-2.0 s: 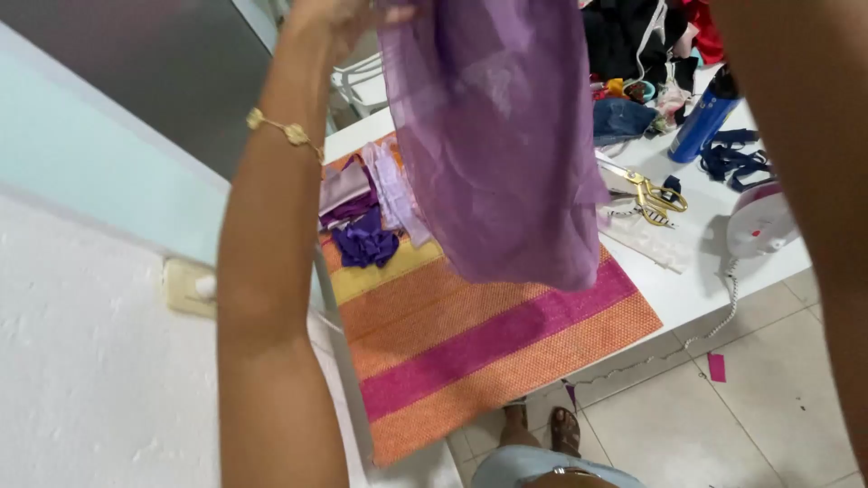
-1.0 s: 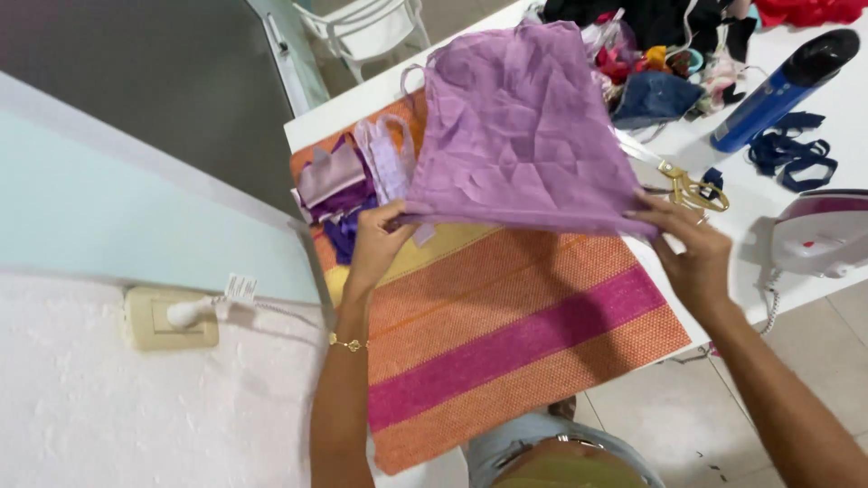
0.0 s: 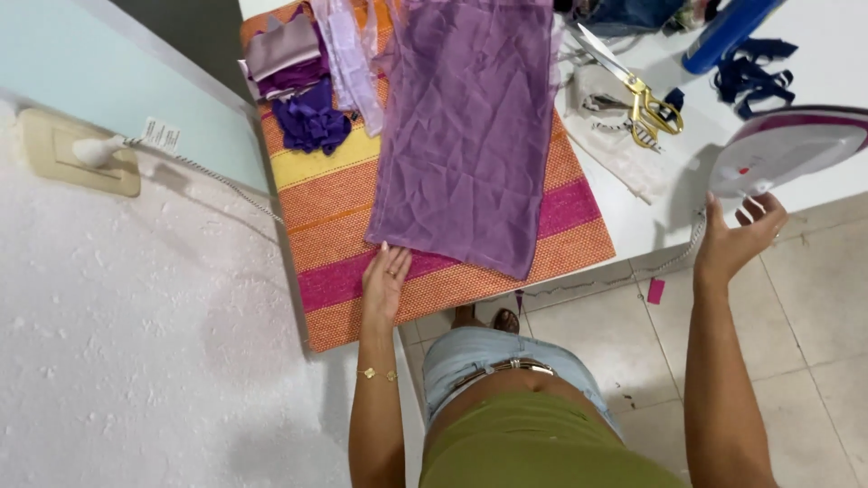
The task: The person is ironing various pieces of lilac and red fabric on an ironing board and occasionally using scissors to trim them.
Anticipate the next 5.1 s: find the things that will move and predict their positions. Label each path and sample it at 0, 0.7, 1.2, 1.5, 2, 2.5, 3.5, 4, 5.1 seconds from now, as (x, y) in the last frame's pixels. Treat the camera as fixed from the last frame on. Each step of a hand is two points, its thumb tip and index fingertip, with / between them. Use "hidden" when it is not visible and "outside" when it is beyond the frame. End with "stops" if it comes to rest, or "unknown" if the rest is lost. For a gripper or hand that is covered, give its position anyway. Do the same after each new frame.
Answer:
white and magenta iron: (787, 149) (515, 200) (425, 151) (416, 189) (425, 151) (450, 158) (490, 209) (505, 201) (469, 265)
left hand: (388, 249)/(390, 242) (416, 259)/(411, 241) (400, 255)/(397, 241) (398, 254)/(396, 241) (397, 254)/(396, 241) (396, 256)/(396, 240) (434, 179)/(419, 151) (432, 178)/(417, 151) (390, 207)/(388, 179)
right hand: (714, 190)/(765, 192) (523, 212)/(551, 206) (422, 153)/(452, 158) (419, 196)/(440, 181) (417, 156)/(447, 159) (442, 169)/(472, 171) (484, 209)/(516, 215) (498, 201)/(530, 204) (467, 281)/(490, 267)

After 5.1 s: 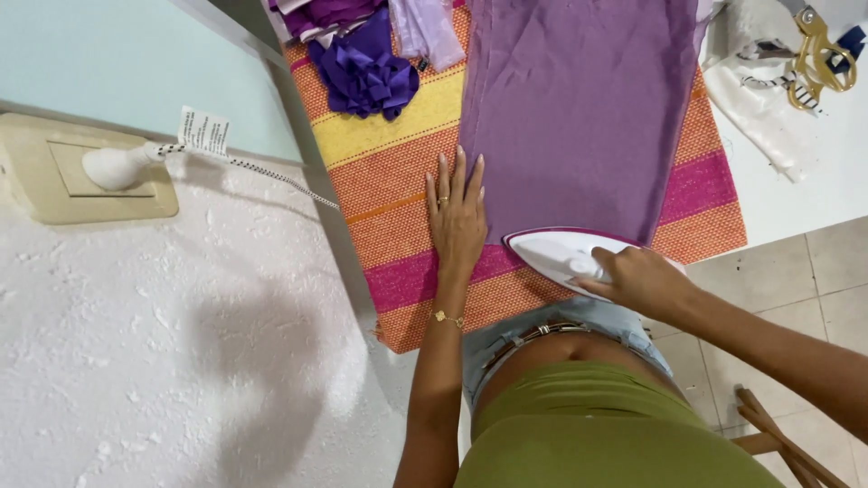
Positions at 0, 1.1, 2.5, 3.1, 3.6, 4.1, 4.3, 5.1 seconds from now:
sheer purple fabric: (576, 102) (576, 102) (593, 84) (595, 84) (589, 128) (568, 203) (561, 177) (577, 169)
white and magenta iron: (583, 262) (563, 202) outside outside outside outside outside (578, 247)
left hand: (482, 189)/(483, 156) (419, 199)/(413, 167) (497, 183)/(460, 173) (496, 186)/(481, 198) (498, 208)/(489, 222) (480, 303)/(469, 314) (474, 295)/(451, 294) (503, 299)/(498, 282)
right hand: (581, 279)/(600, 258) (552, 211)/(581, 208) outside (669, 232)/(713, 216) (672, 246)/(674, 240) (650, 324)/(656, 311) (857, 226)/outside (581, 261)/(600, 246)

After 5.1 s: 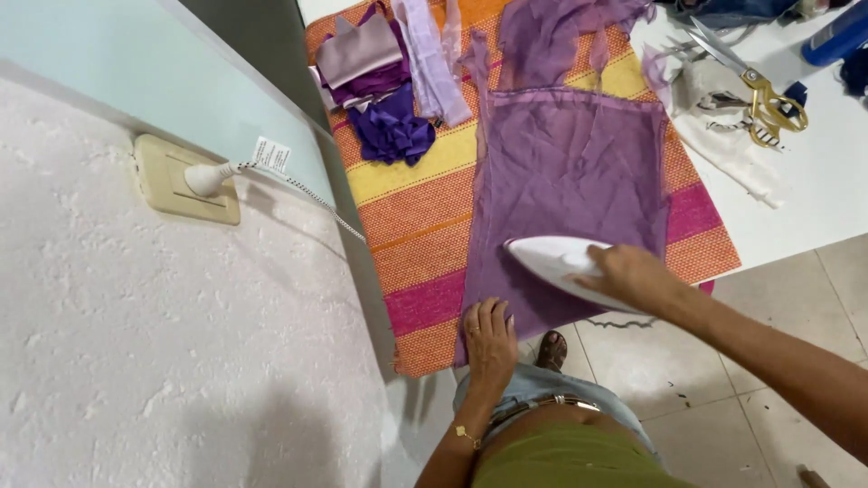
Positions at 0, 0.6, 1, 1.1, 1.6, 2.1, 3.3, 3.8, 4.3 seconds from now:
white and magenta iron: (576, 268) (535, 209) (533, 244) (531, 187) (600, 233) (622, 187) (538, 233) (658, 246) outside
left hand: (510, 318)/(504, 301) (506, 315)/(501, 299) (505, 315)/(502, 301) (505, 315)/(502, 300) (520, 229)/(518, 202) (541, 189)/(531, 158) (424, 209)/(408, 188) (484, 223)/(463, 215) (505, 247)/(502, 245)
right hand: (580, 279)/(597, 267) (517, 202)/(548, 207) (516, 239)/(538, 234) (513, 182)/(542, 189) (583, 233)/(611, 229) (608, 180)/(638, 190) (519, 232)/(542, 226) (647, 238)/(672, 250) outside

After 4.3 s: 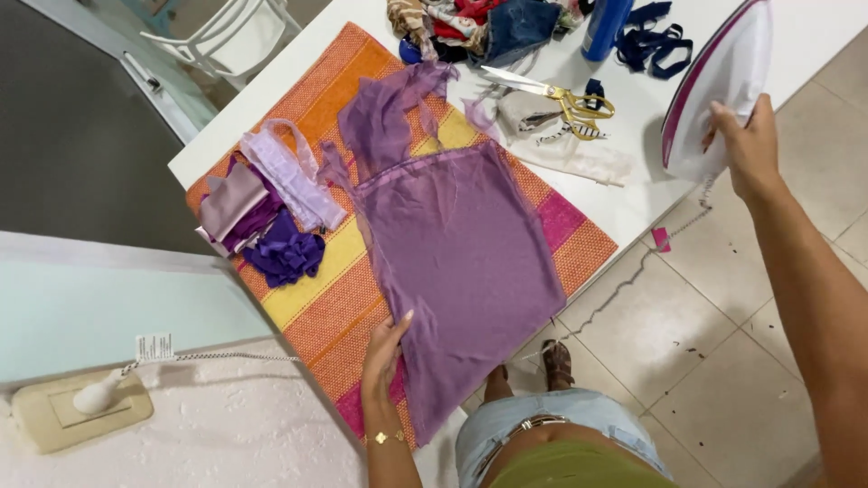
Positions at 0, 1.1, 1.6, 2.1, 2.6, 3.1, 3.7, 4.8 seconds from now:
sheer purple fabric: (454, 258) (454, 253) (443, 260) (392, 146) (446, 267) (457, 309) stops
white and magenta iron: (719, 92) (694, 112) (694, 112) (694, 112) (694, 112) (694, 112) (668, 123) (435, 288)
left hand: (414, 316)/(418, 310) (422, 308)/(420, 303) (337, 266)/(344, 254) (311, 215)/(307, 197) (415, 359)/(409, 356) (393, 424)/(385, 407) (440, 372)/(407, 358) (430, 374)/(385, 368)
right hand: (715, 108)/(731, 98) (535, 289)/(559, 260) (523, 188)/(522, 182) (496, 135)/(498, 122) (546, 312)/(557, 301) (651, 264)/(674, 243) (668, 132)/(675, 123) (415, 293)/(434, 272)

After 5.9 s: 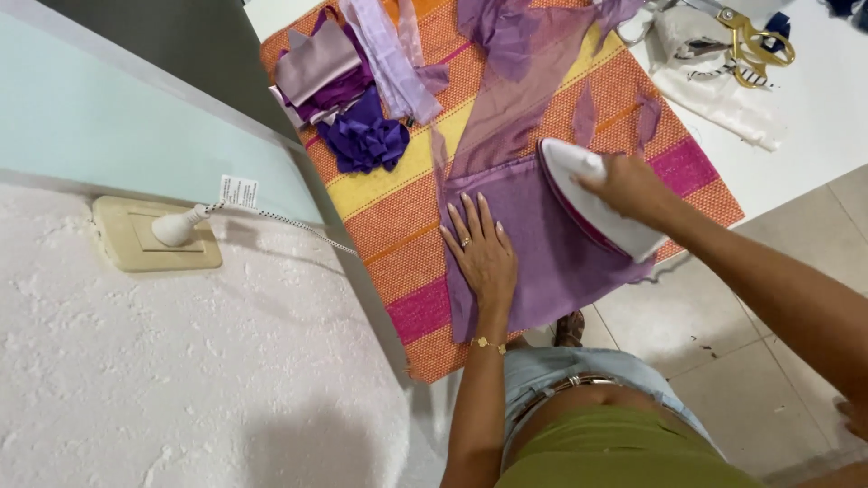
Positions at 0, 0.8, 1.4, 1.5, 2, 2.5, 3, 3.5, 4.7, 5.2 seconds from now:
sheer purple fabric: (542, 244) (542, 244) (542, 244) (542, 244) (541, 238) (549, 227) (534, 197) (504, 243) (505, 252) (505, 252)
white and magenta iron: (599, 198) (677, 241) outside outside (865, 96) stops
gold-handled scissors: (736, 24) (736, 24) (736, 24) (736, 24) (736, 24) (736, 24) (736, 24) (736, 24) (763, 74) (636, 226)
left hand: (497, 227)/(480, 196) (492, 228)/(466, 200) (493, 346)/(481, 347) (494, 345)/(479, 345) (482, 318)/(456, 314) (460, 260)/(428, 242) (486, 254)/(506, 212) (445, 267)/(463, 256) (575, 188)/(565, 186) (580, 185)/(575, 168)
right hand: (571, 194)/(602, 193) (667, 214)/(687, 230) outside outside (809, 228)/(829, 216) (641, 255)/(631, 258) (610, 234)/(584, 205) (583, 270)/(566, 258) (771, 126)/(764, 103) (657, 253)/(651, 236)

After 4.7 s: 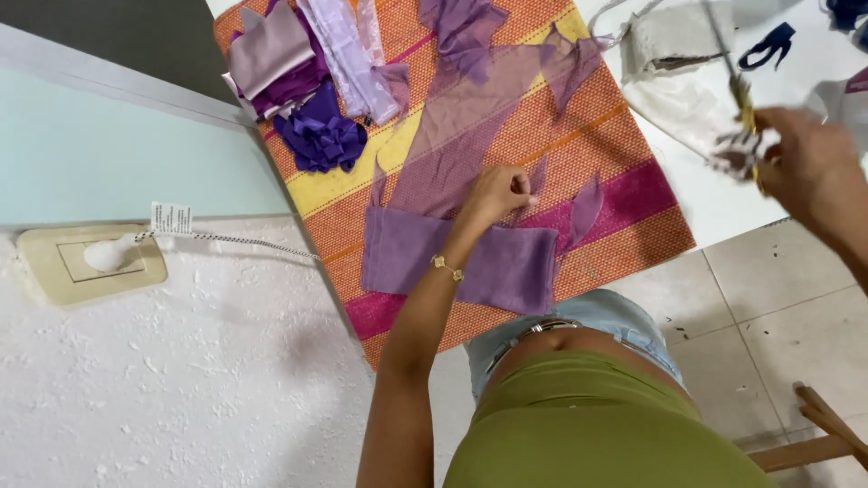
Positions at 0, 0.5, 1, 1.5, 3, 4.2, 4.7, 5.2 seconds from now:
gold-handled scissors: (742, 102) (597, 244) (607, 252) (660, 303) (415, 211) (704, 152) (761, 95) (745, 92)
purple fabric scraps: hidden hidden hidden (594, 229) (593, 186) (628, 168) (647, 148) (629, 170)
left hand: (538, 203)/(527, 201) (541, 202)/(538, 184) (548, 180)/(538, 158) (613, 216)/(606, 217) (382, 183)/(380, 171) (633, 172)/(640, 159) (658, 161)/(661, 164) (414, 314)/(394, 313)
right hand: (742, 159)/(740, 132) (613, 274)/(612, 254) (619, 289)/(628, 270) (666, 340)/(687, 327) (414, 245)/(445, 227) (698, 211)/(719, 190) (739, 158)/(760, 136) (648, 182)/(639, 153)

